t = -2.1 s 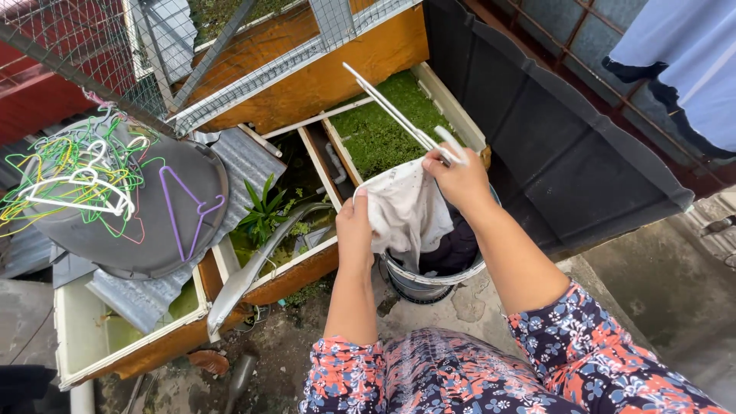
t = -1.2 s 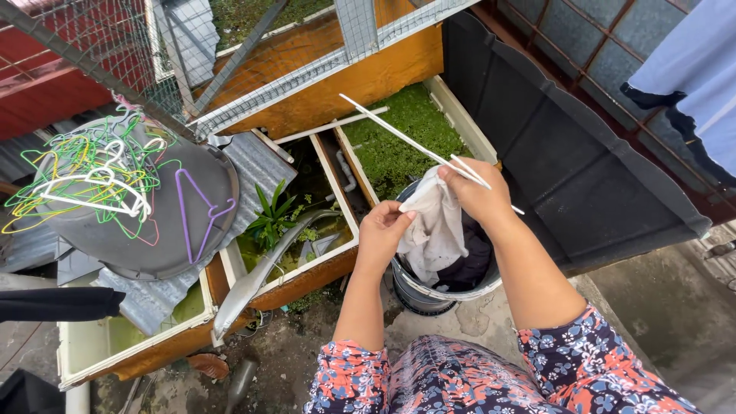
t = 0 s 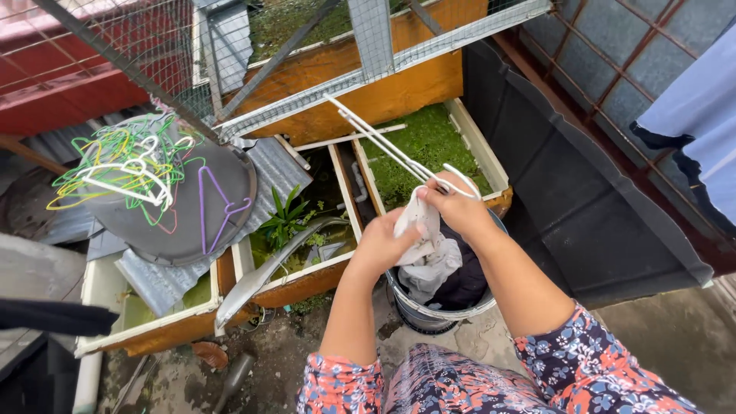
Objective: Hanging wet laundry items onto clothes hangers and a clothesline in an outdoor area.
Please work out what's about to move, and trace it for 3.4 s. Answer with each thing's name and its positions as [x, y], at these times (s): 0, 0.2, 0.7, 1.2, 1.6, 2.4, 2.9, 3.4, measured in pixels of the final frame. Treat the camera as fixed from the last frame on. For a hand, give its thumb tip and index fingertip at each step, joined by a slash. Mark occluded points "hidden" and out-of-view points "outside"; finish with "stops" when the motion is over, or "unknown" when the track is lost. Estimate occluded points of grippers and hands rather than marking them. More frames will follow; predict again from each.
white speckled shirt: [425, 247] [418, 254] [419, 254] [422, 246] [395, 232] [411, 208] [417, 214] [393, 202]
white plastic hanger: [405, 159] [421, 169] [458, 228] [450, 209] [446, 160] [381, 164] [410, 139] [353, 111]
left hand: [412, 222]/[410, 211] [382, 201]/[387, 205] [374, 189]/[379, 191] [428, 191]/[419, 181] [397, 167]/[384, 162] [339, 190]/[326, 186] [366, 174]/[356, 173] [306, 153]/[290, 151]
right hand: [422, 192]/[428, 197] [440, 194]/[437, 197] [475, 230]/[475, 244] [468, 201]/[465, 211] [422, 216]/[418, 210] [519, 134]/[506, 125] [492, 146]/[475, 133] [448, 107]/[447, 92]

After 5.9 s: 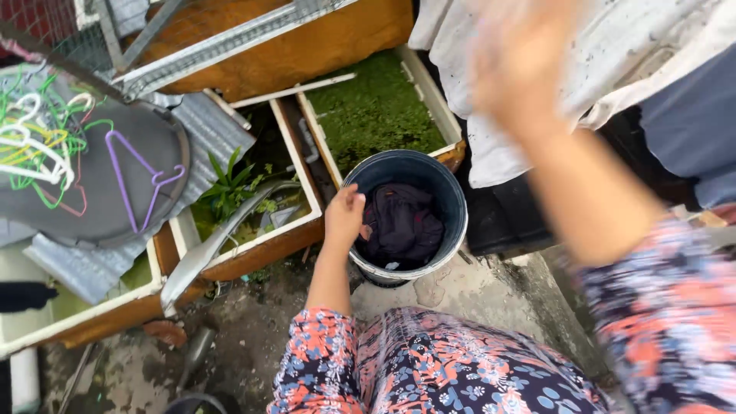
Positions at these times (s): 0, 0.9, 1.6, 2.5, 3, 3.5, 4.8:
white plastic hanger: [23, 152] [23, 152] outside outside [160, 97] [379, 120] [354, 38]
dark garment with red stripes: [399, 224] [399, 224] [399, 224] [399, 224] [399, 224] [396, 205] [379, 160]
left hand: [363, 197]/[357, 187] [212, 220]/[192, 207] [130, 193]/[120, 185] [86, 176]/[90, 173] [253, 175]/[256, 170] [400, 229]/[403, 223] [357, 151]/[335, 127]

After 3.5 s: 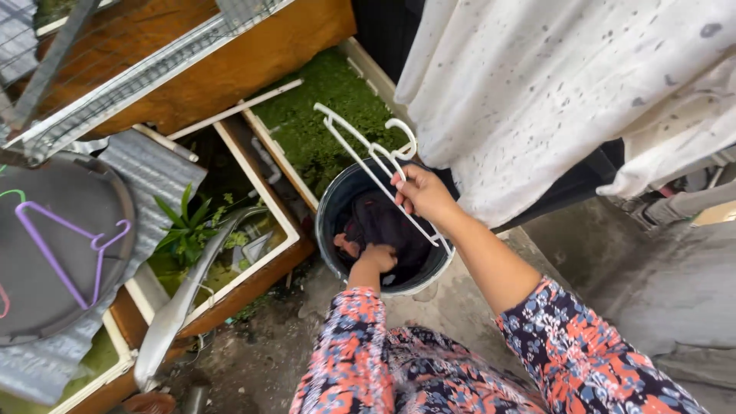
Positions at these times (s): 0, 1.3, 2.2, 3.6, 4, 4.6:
white plastic hanger: [382, 170] [370, 100] [319, 137] [331, 177] [311, 182] [369, 207]
dark garment with red stripes: [383, 230] [403, 226] [356, 248] [374, 278] [371, 272] [412, 254]
left hand: [396, 255]/[395, 246] [372, 218]/[335, 195] [343, 186]/[347, 173] [311, 218]/[281, 158] [290, 214]/[274, 195] [378, 249]/[354, 233]
right hand: [399, 184]/[394, 184] [379, 172]/[394, 157] [362, 196]/[362, 159] [354, 159]/[364, 147] [350, 205]/[346, 179] [430, 193]/[420, 182]

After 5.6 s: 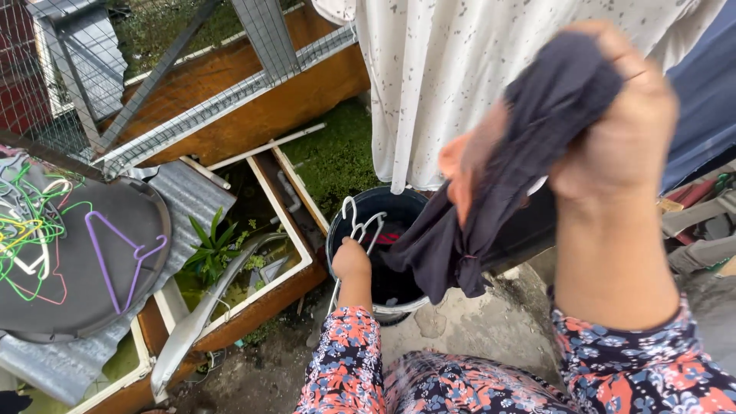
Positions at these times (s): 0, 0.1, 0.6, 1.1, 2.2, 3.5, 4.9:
white plastic hanger: [359, 236] [358, 230] [363, 235] hidden [350, 294] stops
dark garment with red stripes: [500, 173] [532, 157] [457, 184] [395, 253] [393, 244] [383, 172] [392, 234]
left hand: [351, 243]/[349, 243] [349, 241]/[346, 241] [367, 228]/[343, 219] [352, 208]/[358, 207] [332, 210]/[335, 209] [318, 192]/[294, 168] [402, 226]/[393, 226]
right hand: [584, 52]/[562, 58] [678, 2]/[650, 12] [504, 16]/[471, 26] [393, 159]/[385, 156] [411, 144]/[427, 159] [450, 44]/[448, 44] [387, 234]/[380, 238]

